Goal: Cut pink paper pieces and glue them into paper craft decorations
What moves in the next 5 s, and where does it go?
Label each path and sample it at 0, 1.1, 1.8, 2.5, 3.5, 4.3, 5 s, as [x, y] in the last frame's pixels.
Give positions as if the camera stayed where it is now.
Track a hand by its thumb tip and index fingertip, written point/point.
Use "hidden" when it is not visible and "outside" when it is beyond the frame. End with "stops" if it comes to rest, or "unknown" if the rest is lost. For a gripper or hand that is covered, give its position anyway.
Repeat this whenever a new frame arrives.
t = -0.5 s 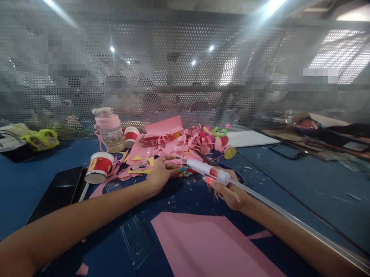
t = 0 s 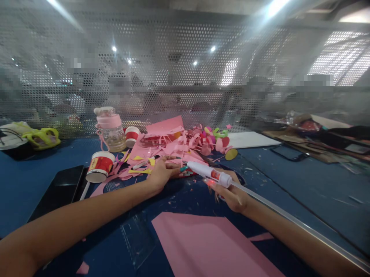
white hot glue gun: [214, 175] hidden [216, 174] [223, 168] [234, 176] stops
left hand: [185, 168]/[176, 158] [187, 169]/[177, 159] [184, 168]/[176, 158] [178, 164]/[172, 155] [186, 169]/[179, 158] [187, 168]/[173, 157] [189, 170]/[174, 156]

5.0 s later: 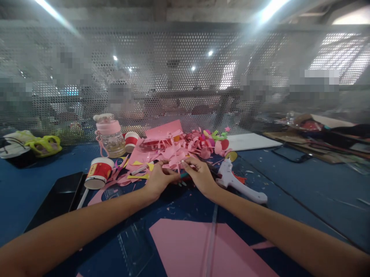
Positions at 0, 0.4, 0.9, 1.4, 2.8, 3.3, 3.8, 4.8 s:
left hand: [186, 174]/[172, 160] [186, 174]/[172, 160] [184, 175]/[172, 162] [183, 174]/[172, 161] [185, 176]/[178, 167] [158, 142]/[157, 139] [158, 147]/[158, 135] unknown
right hand: [182, 162]/[183, 169] [181, 162]/[183, 169] [180, 163]/[182, 170] [183, 165]/[182, 171] [189, 158]/[189, 163] [184, 162]/[186, 169] stops

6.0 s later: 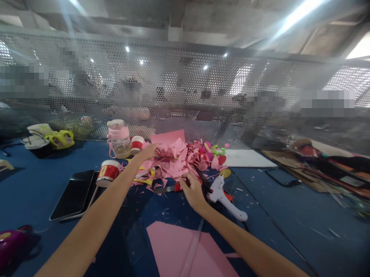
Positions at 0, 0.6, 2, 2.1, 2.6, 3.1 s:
left hand: [158, 155]/[163, 146] [156, 148]/[160, 147] [159, 147]/[158, 151] [159, 147]/[159, 150] [166, 148]/[164, 148] [165, 144]/[162, 147]
right hand: [180, 177]/[181, 182] [180, 177]/[181, 182] [175, 184]/[176, 189] stops

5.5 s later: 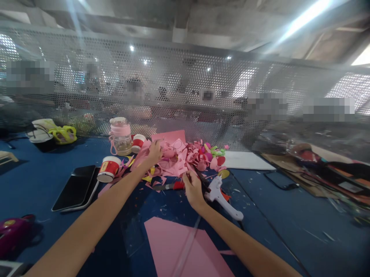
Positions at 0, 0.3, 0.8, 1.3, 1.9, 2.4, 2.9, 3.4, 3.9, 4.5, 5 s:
small teal craft piece: hidden hidden [181, 149] [186, 170] [185, 170] [184, 167] [183, 169] [184, 167] [183, 169] [179, 165] [178, 166]
left hand: [167, 148]/[168, 144] [182, 161]/[184, 157] [180, 151]/[184, 152] [186, 171]/[178, 163] [184, 171]/[174, 163] [183, 167]/[176, 161] unknown

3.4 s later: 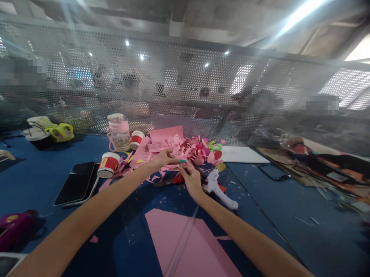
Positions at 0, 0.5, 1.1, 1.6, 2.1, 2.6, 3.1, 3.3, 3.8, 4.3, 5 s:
small teal craft piece: [182, 162] [181, 163] [177, 160] [176, 161] [174, 160] [175, 150] [175, 152] [175, 153] [178, 156] [178, 159] [182, 161]
left hand: [182, 163]/[173, 156] [183, 165]/[173, 156] [178, 161]/[172, 152] [174, 162]/[173, 153] [173, 161]/[174, 154] [175, 151]/[172, 148] unknown
right hand: [179, 165]/[178, 173] [178, 166]/[178, 172] [176, 167]/[176, 168] [178, 167]/[177, 172] [178, 166]/[177, 172] [176, 168]/[172, 173] [176, 168]/[172, 173] [176, 168]/[172, 174] [175, 167]/[171, 174] [175, 168]/[171, 174] [178, 166]/[176, 170]

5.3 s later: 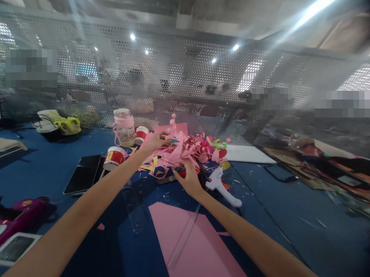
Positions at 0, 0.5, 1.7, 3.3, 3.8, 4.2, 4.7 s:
small teal craft piece: [173, 141] [155, 146] hidden hidden hidden hidden hidden
red utility knife: [181, 175] [181, 187] [182, 186] [182, 183] stops
left hand: [174, 142]/[171, 136] [156, 148]/[153, 142] [168, 149]/[168, 140] [143, 169]/[148, 161] unknown
right hand: [175, 170]/[176, 166] [173, 174]/[174, 177] stops

